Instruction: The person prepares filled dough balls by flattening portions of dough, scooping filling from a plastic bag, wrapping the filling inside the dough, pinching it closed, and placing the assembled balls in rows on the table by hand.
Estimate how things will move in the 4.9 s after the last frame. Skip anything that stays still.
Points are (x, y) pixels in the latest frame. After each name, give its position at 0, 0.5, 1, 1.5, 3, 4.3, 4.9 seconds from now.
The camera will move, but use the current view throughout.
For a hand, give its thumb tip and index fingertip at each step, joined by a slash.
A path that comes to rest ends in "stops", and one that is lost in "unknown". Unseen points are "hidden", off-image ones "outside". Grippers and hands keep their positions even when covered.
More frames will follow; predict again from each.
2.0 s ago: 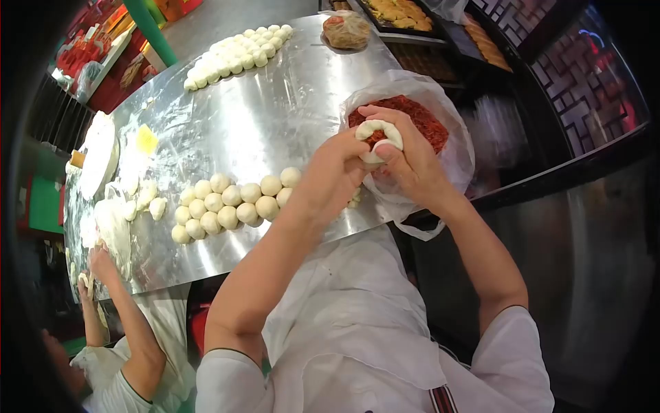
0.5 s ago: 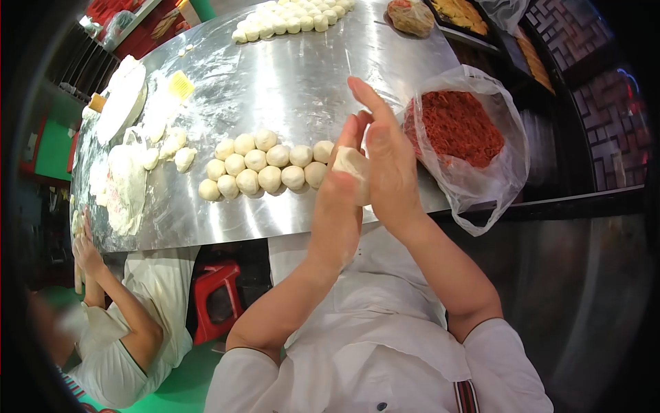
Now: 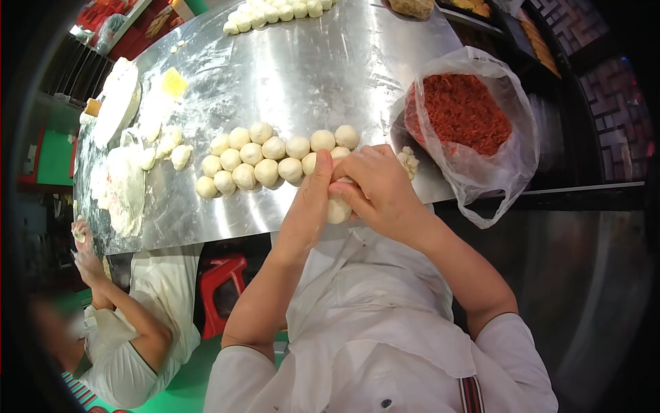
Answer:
white dough ball: (339, 203) (289, 112) (284, 127) stops
white dough ball: (181, 157) (181, 157) (174, 148) (166, 139) (476, 106) (386, 132) (307, 154)
left hand: (315, 145)/(356, 152) (290, 98)/(298, 94) (197, 132)/(194, 117) (153, 138)/(166, 129) (494, 89)/(501, 93) (315, 116)/(359, 144) (258, 134)/(305, 124)
right hand: (334, 192)/(337, 178) (391, 167)/(390, 155) (384, 176)/(392, 140) (480, 128)/(480, 111) (486, 134)/(500, 96) (365, 143)/(374, 131) (303, 176)/(289, 143)

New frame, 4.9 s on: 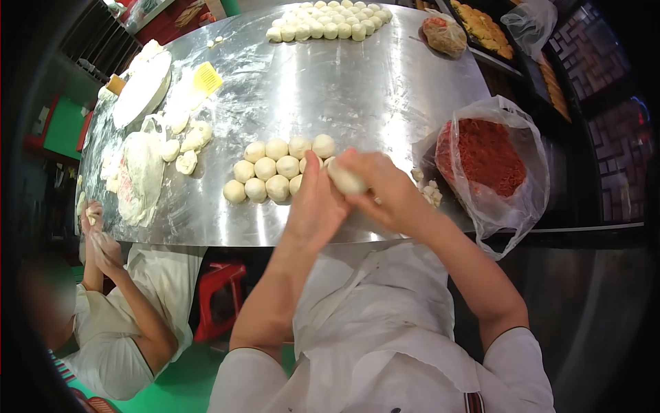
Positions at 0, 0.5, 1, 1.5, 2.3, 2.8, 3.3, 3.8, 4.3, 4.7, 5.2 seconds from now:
white dough ball: (346, 177) (346, 148) stops
white dough ball: (187, 162) (187, 162) (192, 160) (280, 135) (509, 159) (512, 155) (509, 155) (496, 168) (460, 166) (399, 177) (377, 142)
left hand: (313, 151)/(355, 149) (164, 173)/(165, 164) (189, 162)/(178, 153) (279, 133)/(274, 125) (515, 157)/(512, 158) (517, 145)/(522, 145) (512, 141)/(518, 147) (497, 166)/(500, 167) (456, 142)/(482, 183) (373, 136)/(412, 132) (323, 169)/(367, 169)
right hand: (352, 199)/(343, 165) (360, 155)/(361, 130) (498, 155)/(495, 139) (496, 182)/(497, 167) (523, 169)/(527, 154) (522, 169)/(527, 153) (509, 172)/(520, 146) (504, 161)/(498, 150) (449, 170)/(465, 165) (400, 189)/(407, 143) (377, 155)/(380, 134)

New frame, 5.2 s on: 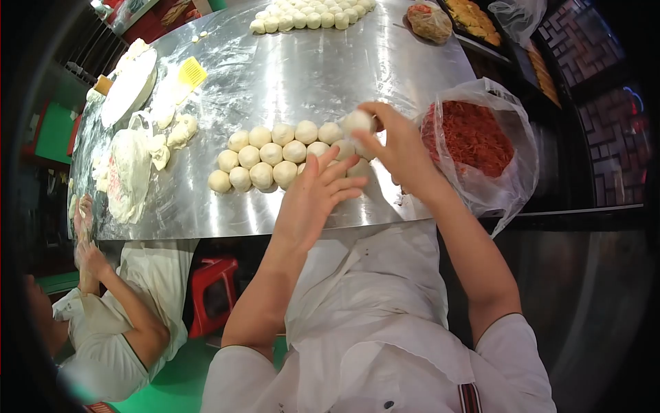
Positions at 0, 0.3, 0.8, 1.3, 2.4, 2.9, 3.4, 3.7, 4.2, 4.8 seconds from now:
white dough ball: (185, 126) (185, 126) (190, 130) (377, 99) (480, 136) (490, 133) (443, 151) (408, 168) (393, 187) (351, 173)
left hand: (302, 151)/(348, 151) (237, 167)/(249, 156) (188, 132)/(183, 121) (375, 97)/(375, 90) (481, 132)/(484, 131) (485, 117)/(489, 119) (433, 138)/(446, 142) (395, 156)/(418, 164) (335, 160)/(368, 176) (315, 166)/(362, 167)
right hand: (357, 136)/(360, 116) (346, 139)/(345, 120) (488, 154)/(495, 149) (468, 155)/(468, 140) (501, 154)/(504, 148) (502, 144)/(507, 116) (436, 153)/(436, 130) (394, 176)/(405, 160) (377, 195)/(382, 190) (371, 169)/(365, 149)

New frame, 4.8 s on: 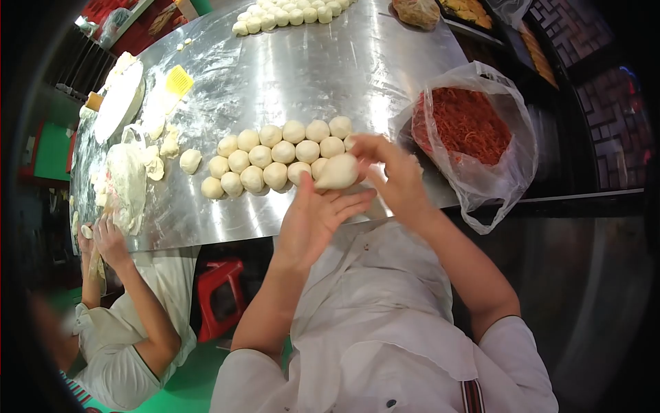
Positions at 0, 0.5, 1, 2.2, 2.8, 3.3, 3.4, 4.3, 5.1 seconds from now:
white dough ball: (338, 171) (344, 140) (364, 126) stops
white dough ball: (190, 160) (190, 160) (190, 160) (463, 129) (488, 124) (491, 135) (476, 139) (348, 197) (355, 203)
left hand: (300, 168)/(350, 164) (243, 181)/(267, 169) (169, 195)/(178, 182) (472, 116)/(470, 122) (488, 120)/(489, 121) (489, 126)/(492, 120) (471, 142)/(471, 137) (332, 188)/(350, 178) (287, 158)/(328, 141)
right hand: (359, 166)/(352, 145) (363, 135)/(358, 124) (365, 115)/(370, 116) (491, 141)/(494, 135) (504, 135)/(505, 113) (479, 153)/(494, 113) (470, 154)/(476, 120) (339, 202)/(337, 186) (330, 208)/(329, 178)

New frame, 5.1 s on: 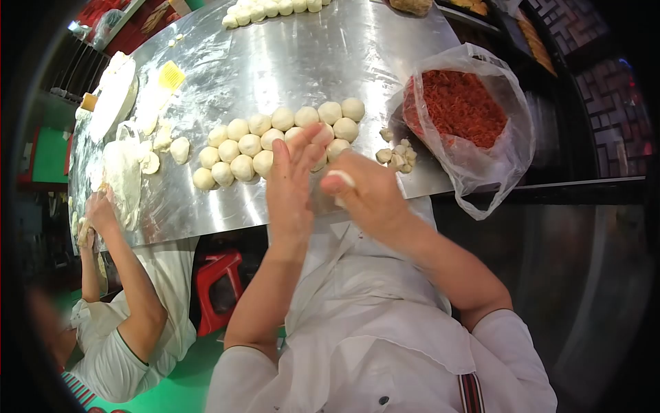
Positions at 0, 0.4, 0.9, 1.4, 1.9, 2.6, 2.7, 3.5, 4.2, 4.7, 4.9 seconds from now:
white dough ball: (339, 186) (330, 188) (202, 145) (229, 116) stops
white dough ball: (180, 150) (180, 150) (180, 150) (180, 150) (182, 146) (313, 83) (392, 82) (486, 105) (478, 108) (457, 114) (415, 130)
left hand: (270, 142)/(313, 125) (308, 153)/(332, 141) (186, 120)/(204, 113) (239, 97)/(224, 106) (185, 152)/(179, 140) (312, 73)/(320, 73) (397, 73)/(392, 73) (496, 108)/(490, 106) (479, 106)/(482, 98) (443, 97)/(456, 99) (407, 121)/(416, 121)
right hand: (315, 192)/(314, 162) (343, 156)/(341, 116) (378, 160)/(381, 136) (386, 155)/(383, 150) (375, 166)/(372, 151) (472, 126)/(470, 110) (482, 128)/(482, 115) (489, 110)/(484, 102) (489, 109)/(493, 103) (439, 139)/(457, 90) (404, 143)/(414, 101)

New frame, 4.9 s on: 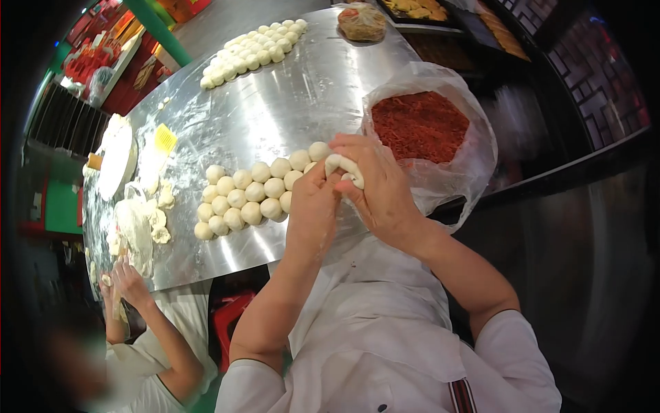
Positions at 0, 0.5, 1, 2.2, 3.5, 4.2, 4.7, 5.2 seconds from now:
white dough ball: (344, 171) (315, 184) (315, 188) (315, 235) (233, 165) stops
white dough ball: hidden hidden hidden (158, 215) (195, 172) (442, 127) (430, 117) (457, 121)
left hand: (341, 164)/(354, 159) (312, 188)/(327, 179) (298, 187)/(326, 184) (304, 202)/(329, 226) (190, 168)/(198, 159) (443, 118)/(446, 124) (425, 116)/(429, 108) (437, 115)/(449, 115)
right hand: (335, 185)/(340, 146) (313, 195)/(309, 177) (309, 198)/(321, 181) (333, 203)/(332, 198) (423, 146)/(417, 131) (437, 133)/(438, 117) (437, 139)/(439, 109) (436, 120)/(430, 103)

